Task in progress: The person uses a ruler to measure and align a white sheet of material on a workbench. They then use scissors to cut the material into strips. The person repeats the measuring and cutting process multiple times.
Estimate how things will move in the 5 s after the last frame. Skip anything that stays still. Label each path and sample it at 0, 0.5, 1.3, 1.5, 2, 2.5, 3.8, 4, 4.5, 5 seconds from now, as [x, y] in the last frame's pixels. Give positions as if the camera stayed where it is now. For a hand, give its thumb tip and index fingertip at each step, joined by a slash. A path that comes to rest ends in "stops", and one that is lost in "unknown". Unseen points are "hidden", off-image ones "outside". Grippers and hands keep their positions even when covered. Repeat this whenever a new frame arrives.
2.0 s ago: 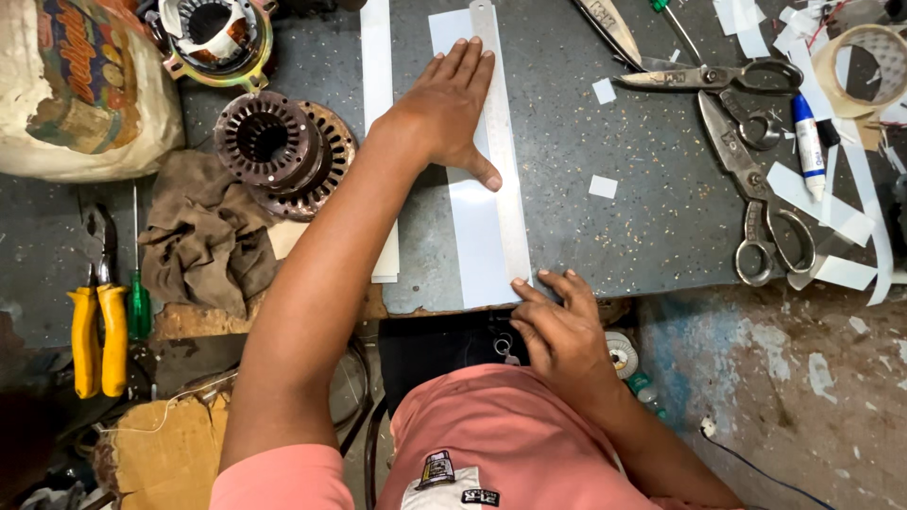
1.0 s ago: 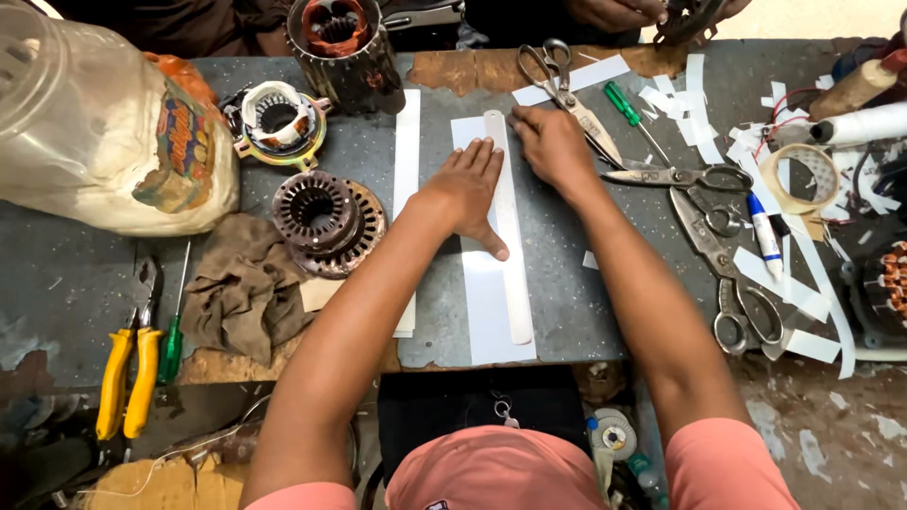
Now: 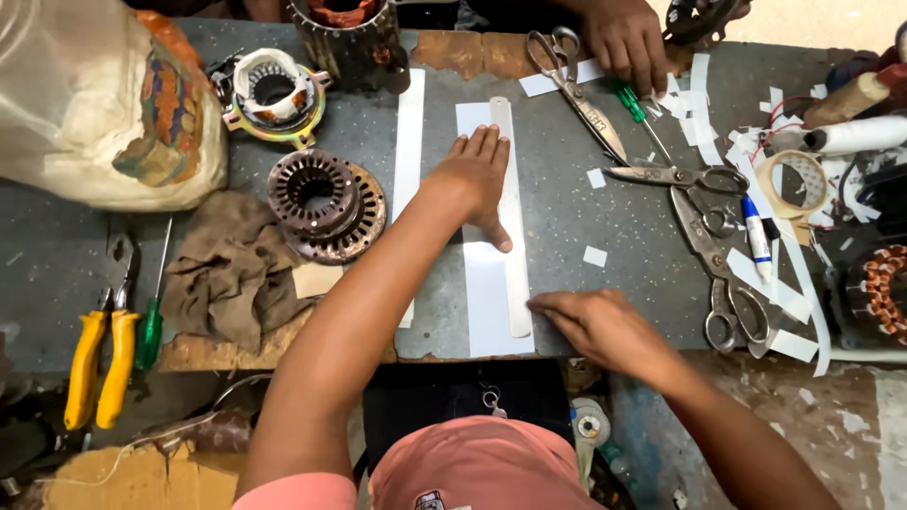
steel ruler: [510, 217] [504, 220] [504, 302] [498, 283] [503, 263] [510, 245] [513, 231] [513, 231] [510, 237] [516, 244]
wide white insulation sheet: [492, 231] [492, 231] [494, 223] [481, 185] stops
small cutter blade: [530, 306] hidden hidden hidden [510, 181] [508, 178] [509, 172] [509, 171] [526, 193] [545, 217]
left hand: [502, 253]/[501, 135] [495, 247]/[495, 130] [496, 313]/[494, 212] [491, 306]/[487, 206] [493, 287]/[489, 182] [498, 283]/[494, 175] [506, 286]/[493, 173] stops
right hand: [551, 303]/[532, 291] [515, 99]/[510, 93] [545, 281]/[531, 270] [539, 214]/[527, 202] [525, 181]/[517, 172] [524, 179]/[514, 169] [522, 171]/[514, 162] [523, 171]/[514, 163] [544, 281]/[529, 270] [547, 288]/[532, 274]

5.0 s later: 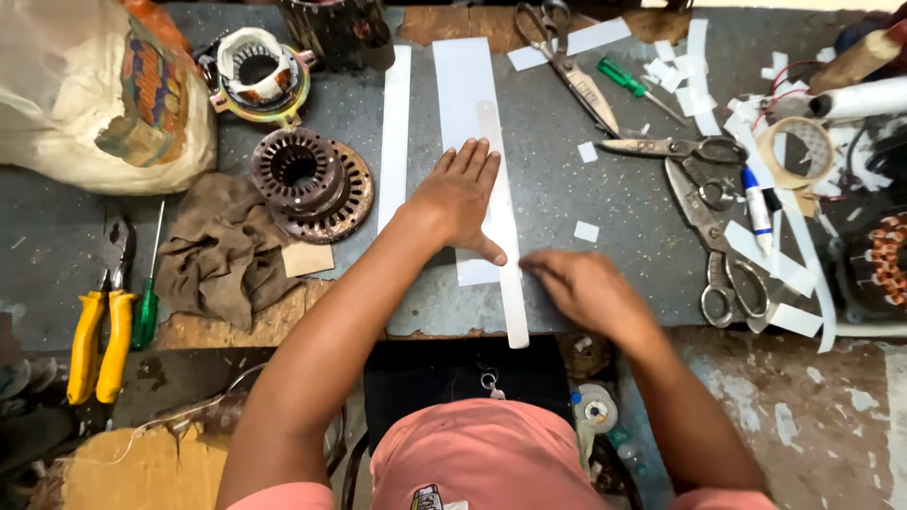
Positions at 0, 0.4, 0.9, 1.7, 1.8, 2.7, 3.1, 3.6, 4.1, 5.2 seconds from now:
steel ruler: [503, 224] [505, 241] [523, 216] stops
wide white insulation sheet: [475, 162] [475, 162] [480, 232] [443, 379] [444, 381] [362, 383] [491, 365] [484, 376] [502, 373] [539, 290]
small cutter blade: [531, 195] [545, 214] stops
left hand: [499, 269]/[489, 153] [499, 273]/[492, 161] [496, 321]/[494, 214] [392, 388]/[399, 353] [427, 380]/[430, 353] [483, 359]/[469, 349] [473, 363]/[464, 355] [487, 357]/[484, 346] [485, 369]/[489, 354] [268, 348]/[266, 320]
right hand: [536, 268]/[522, 254] [560, 280]/[562, 258] [519, 339]/[503, 344] [500, 371]/[484, 358] [481, 376]/[467, 366] [494, 357]/[495, 344] [532, 341]/[534, 331] [506, 346]/[509, 344] [576, 331]/[575, 337] [715, 263]/[714, 265]

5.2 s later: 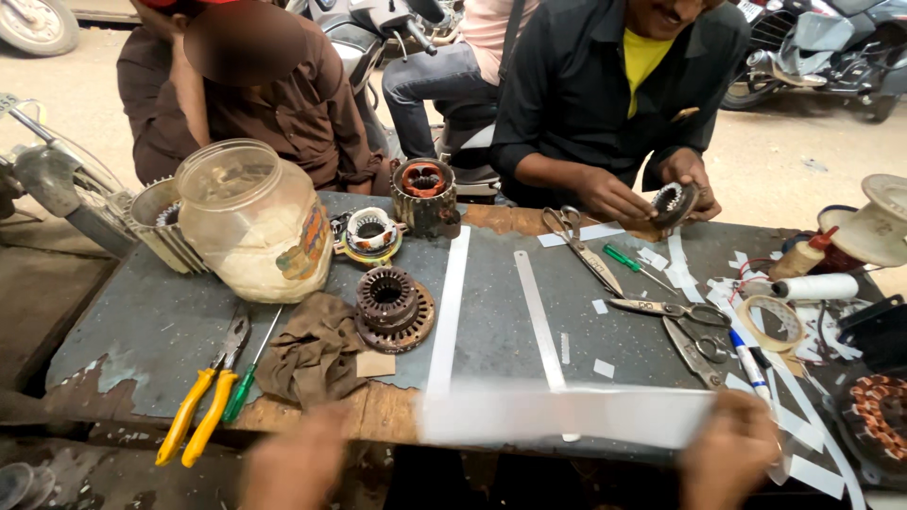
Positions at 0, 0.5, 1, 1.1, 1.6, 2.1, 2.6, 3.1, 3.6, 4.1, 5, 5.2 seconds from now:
steel ruler: [544, 344] [544, 344] [559, 370] [561, 358] [525, 357] [524, 360] [521, 360] [518, 356] [516, 352] [516, 345] stops
wide white insulation sheet: [567, 417] [501, 378] [498, 357] [507, 345] [518, 354] stops
small white square piece: [604, 368] [604, 368] [604, 368] [604, 368] [604, 368] [604, 368] [604, 368] [604, 368] [603, 444] [535, 384] hidden hidden
left hand: [339, 431]/[344, 406] [471, 380]/[465, 345] [492, 368]/[484, 321] [498, 359]/[489, 317] [511, 362]/[512, 294] [516, 365]/[511, 295] [514, 367]/[508, 297] [513, 363]/[508, 290] [509, 357]/[504, 282] [509, 357]/[505, 282] [503, 366]/[500, 279] [504, 367]/[501, 279]
right hand: [716, 394]/[716, 397] [557, 475]/[564, 454] [572, 463]/[580, 458] [573, 457]/[584, 455] [547, 436]/[556, 410] [536, 358]/[544, 351] [516, 264]/[523, 263] [601, 335]/[594, 321] [607, 462]/[611, 442] [539, 402]/[539, 392] [517, 276]/[520, 253] [517, 278]/[515, 256]

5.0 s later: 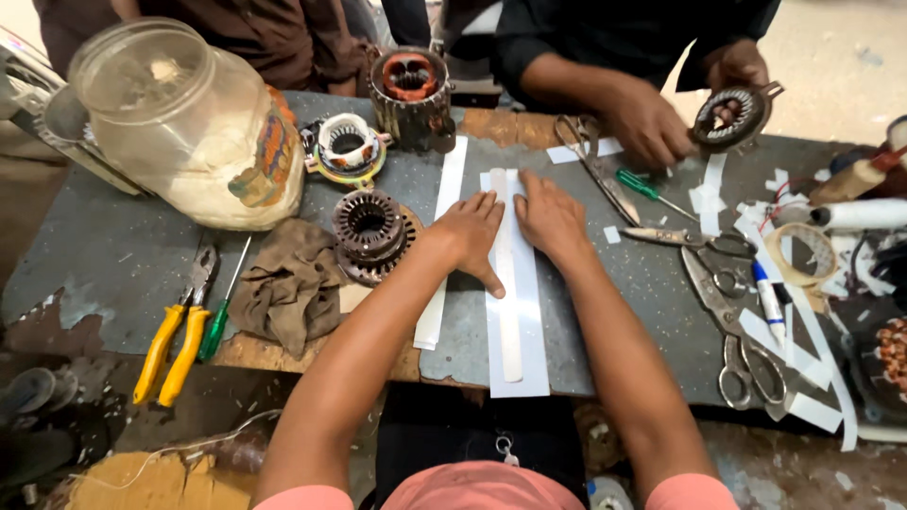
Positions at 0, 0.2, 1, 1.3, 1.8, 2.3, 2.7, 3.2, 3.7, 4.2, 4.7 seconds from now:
small cutter blade: [568, 279] [568, 279] [568, 279] [568, 279] [568, 279] [568, 279] [568, 279] [568, 279] [568, 279] [568, 270] [521, 179]
small white square piece: hidden hidden [522, 173] [521, 175] [521, 175] [533, 313] [534, 332] [533, 337] [534, 349] [532, 337] [532, 337]
right hand: [515, 199]/[521, 171] [516, 201]/[516, 174] [519, 197]/[519, 173] [519, 198]/[519, 174] [520, 199]/[519, 174] [540, 337]/[535, 307] [520, 356]/[540, 329] [521, 363]/[540, 336] [523, 366]/[541, 351] [573, 279]/[582, 276] [523, 179]/[525, 173]

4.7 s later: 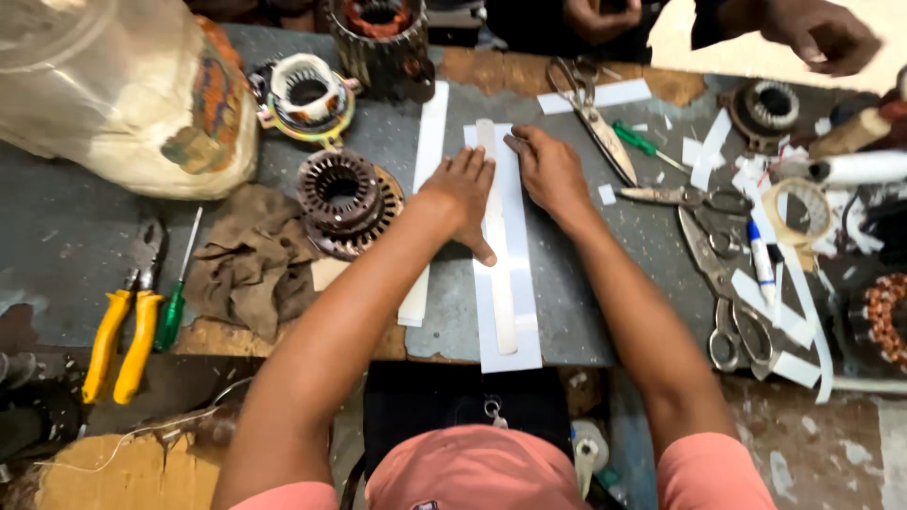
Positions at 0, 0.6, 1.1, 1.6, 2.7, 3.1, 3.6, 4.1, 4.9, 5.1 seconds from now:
steel ruler: [496, 237] [494, 234] [493, 239] [491, 307] [494, 277] [498, 272] [499, 257] [502, 255] stops
wide white insulation sheet: [503, 246] [503, 246] [503, 246] [499, 246] [499, 199] stops
small cutter blade: [512, 142] [513, 288] [497, 140] [513, 296] [508, 190] [503, 194] [517, 312] [506, 344] [517, 229] [520, 195]
small white square piece: [526, 323] [526, 323] [526, 323] [526, 323] [526, 323] [526, 323] [526, 323] [525, 312] [540, 320] [569, 291]
left hand: [486, 268]/[487, 157] [488, 267]/[488, 156] [485, 264]/[487, 155] [480, 323]/[486, 212] [485, 306]/[487, 195] [489, 306]/[489, 195] [494, 304]/[490, 192] stops
right hand: [515, 141]/[516, 133] [543, 291]/[518, 278] [511, 152]/[500, 142] [531, 301]/[521, 279] [515, 193]/[511, 185] [518, 196]/[509, 187] [540, 293]/[540, 283] [515, 355]/[529, 345] [540, 350]/[543, 343] [540, 209]/[536, 199]

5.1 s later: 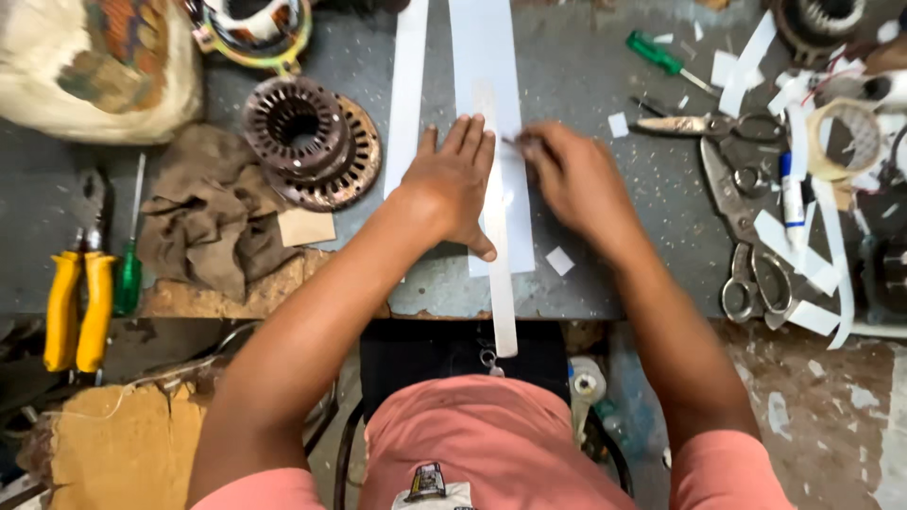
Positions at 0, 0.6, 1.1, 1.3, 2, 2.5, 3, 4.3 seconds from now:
steel ruler: [496, 218] [484, 216] [490, 244] [493, 249] [511, 261] stops
wide white insulation sheet: [492, 135] [492, 135] [492, 135] [492, 135] [498, 177] [512, 142] [442, 264] [284, 410]
small cutter blade: [510, 140] [509, 268] [532, 243] [542, 233] [574, 199] stops
left hand: [485, 264]/[484, 131] [483, 260]/[481, 128] [484, 260]/[483, 128] [486, 262]/[487, 130] [530, 183]/[549, 185] [547, 189]/[552, 194] [504, 314]/[527, 292] [425, 383]/[419, 374]
right hand: [535, 156]/[531, 144] [529, 262]/[512, 250] [523, 191]/[511, 179] [542, 274]/[528, 259] [556, 273]/[570, 239] [555, 260]/[588, 217] [581, 303]/[576, 279] [450, 375]/[455, 363]

